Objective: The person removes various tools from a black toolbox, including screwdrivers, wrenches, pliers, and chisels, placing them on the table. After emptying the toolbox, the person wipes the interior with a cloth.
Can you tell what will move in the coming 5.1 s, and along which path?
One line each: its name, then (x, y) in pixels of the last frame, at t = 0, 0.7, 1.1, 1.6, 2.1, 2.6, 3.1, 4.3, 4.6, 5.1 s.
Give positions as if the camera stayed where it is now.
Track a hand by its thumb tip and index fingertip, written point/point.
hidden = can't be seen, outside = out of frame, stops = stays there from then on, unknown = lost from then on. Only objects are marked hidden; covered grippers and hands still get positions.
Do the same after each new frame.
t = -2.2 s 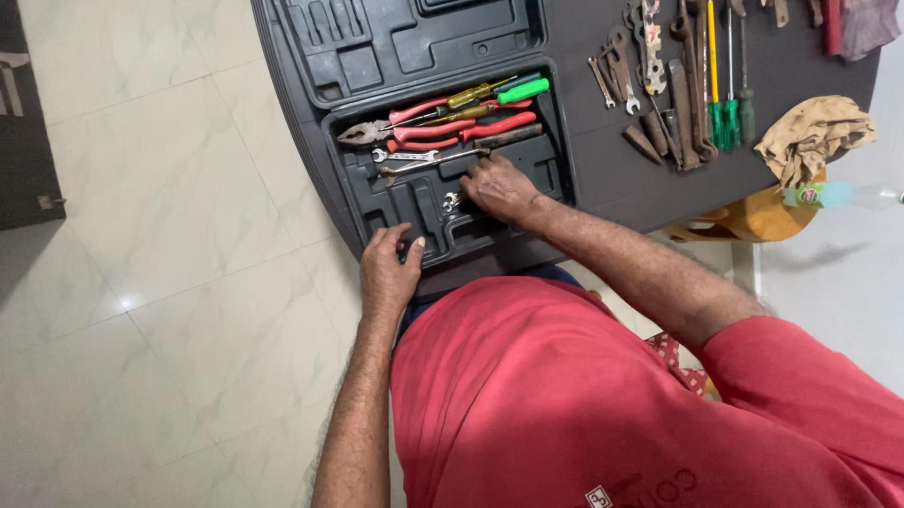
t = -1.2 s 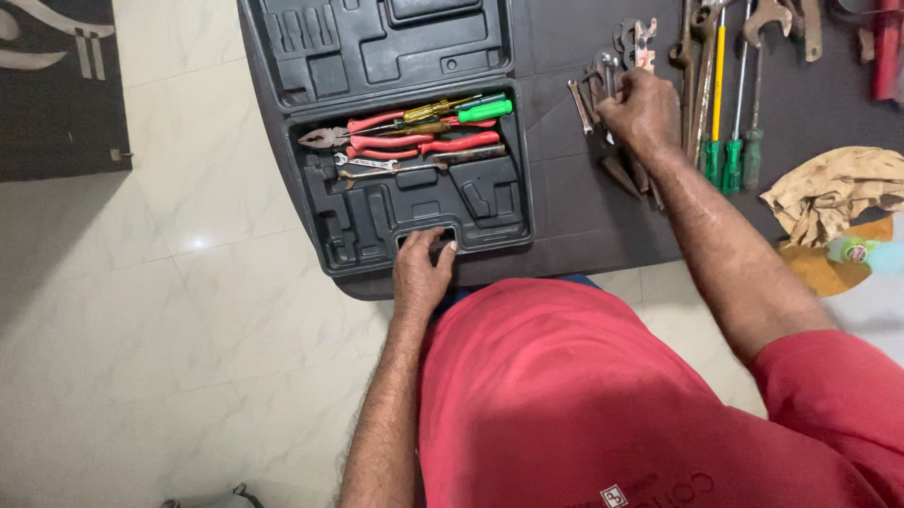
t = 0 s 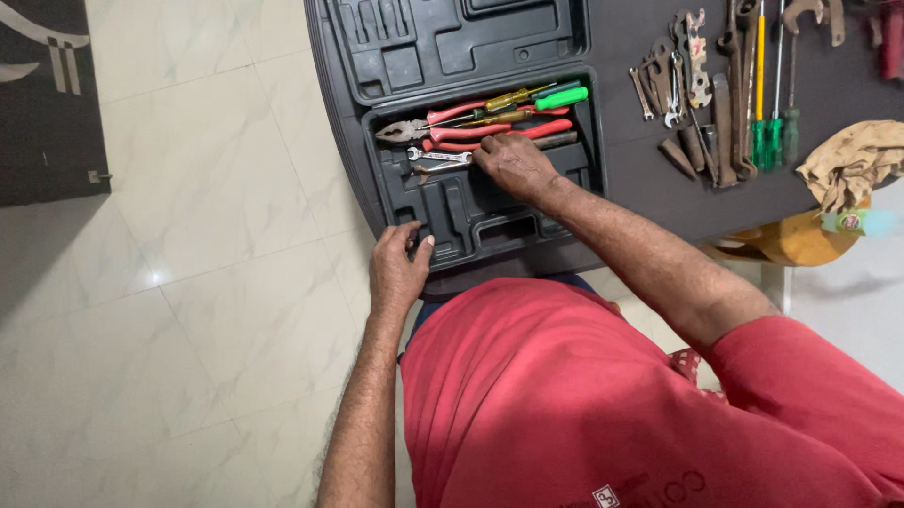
long thin metal spanner: (452, 165) (608, 117) (712, 90) (697, 45) (687, 56) stops
shiny double open-ended wrench: (439, 155) (439, 155) (439, 155) (439, 155) (439, 155) (432, 151) (423, 146) (632, 93) (620, 98) (620, 98)
small rusty wrench: (435, 175) (435, 175) (435, 175) (435, 175) (435, 175) (435, 175) (435, 175) (420, 170) (426, 167) (492, 175)
left hand: (430, 240)/(418, 225) (511, 231)/(499, 216) (569, 218)/(555, 203) (537, 226)/(524, 211) (443, 235)/(430, 220) (411, 235)/(401, 219) (422, 232)/(410, 217) (409, 174)/(403, 168) (403, 164)/(404, 160) (431, 189)/(430, 183)
right hand: (491, 165)/(487, 160) (628, 148)/(629, 140) (716, 125)/(716, 120) (710, 73)/(705, 72) (506, 158)/(507, 146) (465, 165)/(463, 156) (452, 155)/(455, 148) (655, 120)/(663, 110) (600, 176)/(605, 162) (518, 210)/(516, 183)

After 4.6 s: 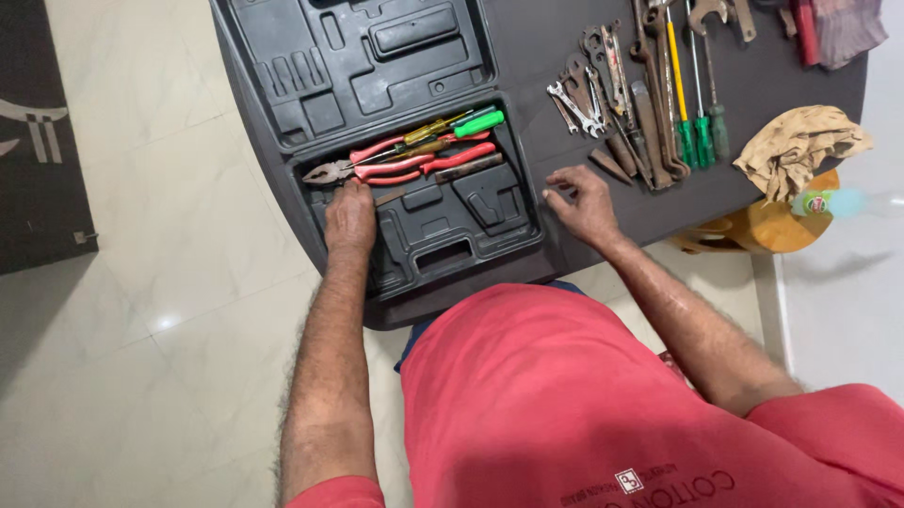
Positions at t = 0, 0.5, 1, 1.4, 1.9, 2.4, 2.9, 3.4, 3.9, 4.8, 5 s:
small rusty wrench: (387, 198) (450, 199) (519, 200) (587, 94) (574, 100) stops
dark metal chisel: (469, 168) (469, 168) (469, 168) (469, 168) (469, 168) (437, 179) (434, 186) (537, 189) (601, 180) (585, 177) (585, 177)
thin amber screwdriver: (412, 152) (412, 152) (412, 152) (412, 152) (412, 152) (412, 152) (412, 152) (412, 152) (412, 152) (412, 152) (394, 160)
left hand: (360, 199)/(360, 194) (379, 225)/(377, 220) (470, 267)/(455, 235) (502, 274)/(482, 248) (497, 274)/(479, 253) (413, 294)/(399, 273) (393, 291)/(381, 269) (492, 292)/(475, 272) (534, 289)/(516, 270) (382, 299)/(368, 282) (373, 296)/(360, 279)
right hand: (547, 193)/(550, 179) (461, 238)/(455, 213) (531, 206)/(532, 198) (604, 106)/(610, 100) (500, 175)/(488, 161) (468, 170)/(464, 162) (466, 180)/(462, 173) (558, 208)/(557, 191) (609, 198)/(618, 192) (419, 167)/(416, 148) (424, 165)/(417, 151)

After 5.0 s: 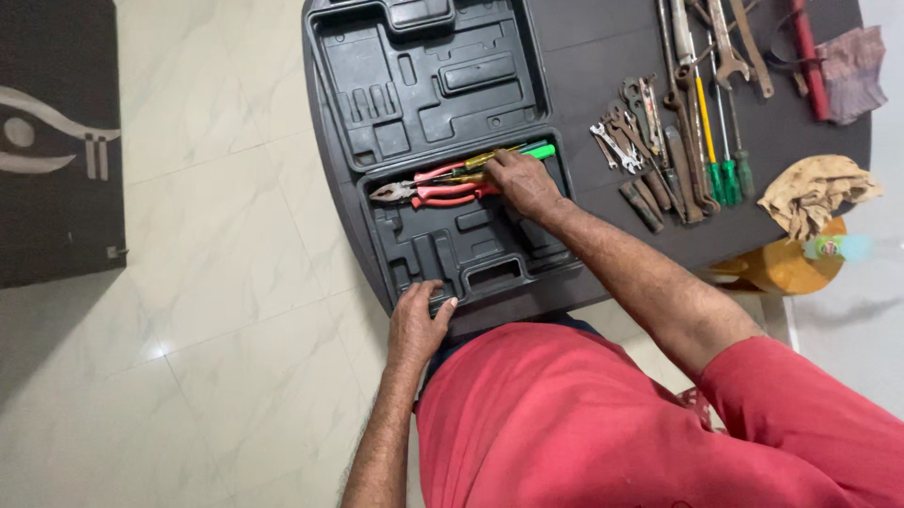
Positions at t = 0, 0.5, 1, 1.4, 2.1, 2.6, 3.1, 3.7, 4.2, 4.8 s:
thin amber screwdriver: (465, 179) (575, 191) (608, 193) stops
yellow-handled screwdriver: (482, 159) (482, 159) (477, 164) (588, 212) (603, 203) (613, 197) stops
bright green screwdriver: (537, 152) (537, 152) (537, 152) (537, 152) (537, 152) (501, 165) (599, 213) (608, 204) (612, 213) (612, 213)
small dark green screwdriver: hidden hidden hidden (450, 175) (450, 175) (450, 175) (458, 179) (481, 171) hidden hidden
left hand: (452, 301)/(439, 285) (463, 202)/(453, 172) (474, 177)/(464, 167) (599, 230)/(591, 229) (472, 251)/(459, 239) (446, 215)/(440, 202) (444, 182)/(443, 177) (497, 182)/(491, 176) (636, 213)/(638, 206) (531, 256)/(525, 239)
right hand: (495, 183)/(489, 171) (591, 213)/(596, 205) (625, 212)/(636, 206) (620, 209)/(605, 210) (558, 184)/(563, 170) (512, 162)/(512, 157) (598, 217)/(614, 208) (623, 214)/(632, 203) (654, 238)/(650, 221) (595, 227)/(600, 216)

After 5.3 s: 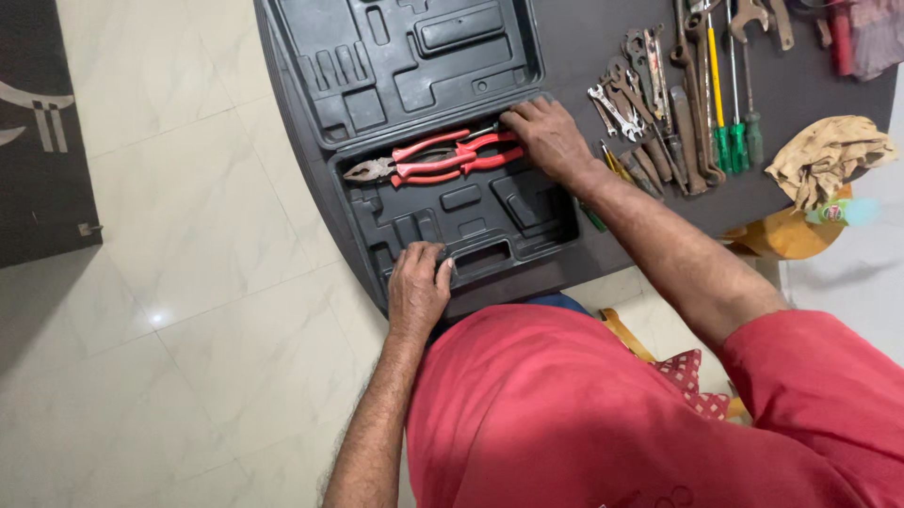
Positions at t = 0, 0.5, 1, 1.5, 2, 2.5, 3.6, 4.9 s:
dark teal screwdriver: (494, 127) (494, 127) (612, 141) (638, 177) (644, 189) stops
pink-red pliers with shiny jaws: (395, 165) (395, 165) (395, 165) (395, 165) (395, 165) (396, 164) outside (592, 3)
bright red pliers with dark jaws: (466, 157) (466, 157) (466, 157) (466, 157) (466, 157) (466, 157) (466, 157) (504, 156)
left hand: (448, 263)/(440, 247) (446, 258)/(436, 241) (551, 240)/(543, 224) (587, 245)/(577, 228) (468, 263)/(457, 247) (425, 274)/(414, 259) (542, 254)/(525, 245) (471, 254)/(460, 242)
right hand: (518, 132)/(508, 120) (517, 127)/(519, 121) (637, 152)/(649, 152) (656, 192)/(669, 185) (471, 183)/(467, 163) (441, 175)/(437, 166) outside (531, 164)/(528, 141)

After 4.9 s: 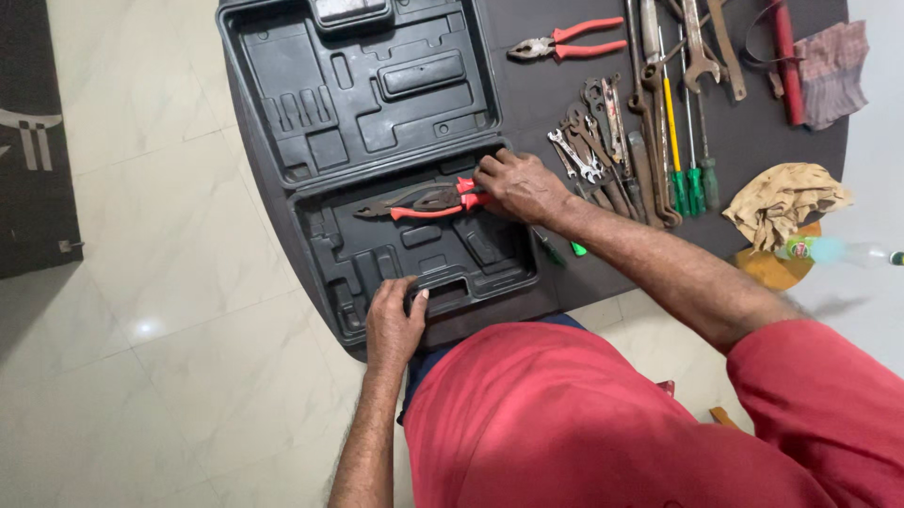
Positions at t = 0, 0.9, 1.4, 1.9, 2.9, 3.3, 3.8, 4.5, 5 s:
bright red pliers with dark jaws: (466, 193) (498, 190) (574, 40) (564, 5) (567, 16) (567, 16) (567, 16) hidden hidden
rusty pliers with one red grip: (401, 209) (401, 209) (401, 209) (401, 209) (442, 207) (573, 36) (621, 22) hidden hidden
beige cloth: (784, 202) (784, 202) (784, 202) (784, 202) (784, 202) (784, 202) (784, 202) (864, 168) (554, 282)
left hand: (423, 292)/(414, 280) (437, 208)/(431, 192) (485, 252)/(469, 232) (499, 305)/(480, 289) (408, 297)/(395, 279) (467, 305)/(450, 287) (559, 283)/(543, 263) (674, 242)/(655, 206) (540, 223)/(560, 212)
right hand: (489, 204)/(486, 182) (527, 194)/(519, 176) (600, 59)/(602, 21) (594, 9)/(583, 8) (458, 207)/(450, 188) (588, 52)/(590, 29) (744, 98)/(771, 66) (849, 181)/(852, 169) (566, 283)/(567, 235)

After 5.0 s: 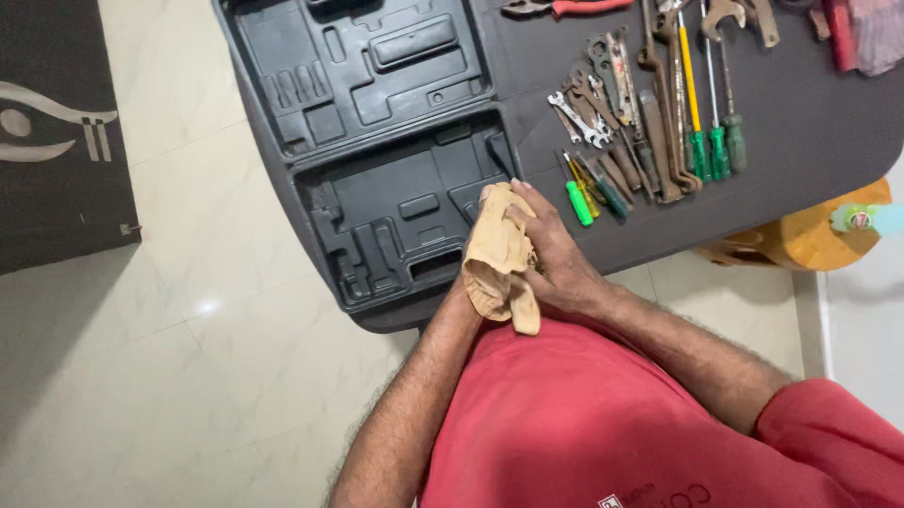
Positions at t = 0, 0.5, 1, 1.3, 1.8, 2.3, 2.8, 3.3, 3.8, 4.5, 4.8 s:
beige cloth: (500, 257) (386, 167) (366, 182) (327, 203) (397, 170) (338, 193) (328, 211) (338, 210) (392, 229) (420, 225) (472, 211)
left hand: (497, 199)/(524, 188) (358, 254)/(328, 225) (371, 257)/(343, 224) (378, 257)/(348, 221) (377, 253)/(345, 219) (380, 254)/(349, 219) (378, 252)/(348, 217) (368, 251)/(336, 217) (373, 248)/(338, 214) (373, 250)/(335, 218) (371, 248)/(338, 221)
right hand: (514, 258)/(508, 208) (451, 170)/(460, 135) (450, 170)/(444, 159) (388, 201)/(393, 190) (452, 174)/(466, 153) (432, 179)/(422, 139) (402, 201)/(387, 185) (410, 207)/(393, 186) (445, 227)/(439, 214) (485, 189)/(481, 180) (531, 195)/(520, 172)

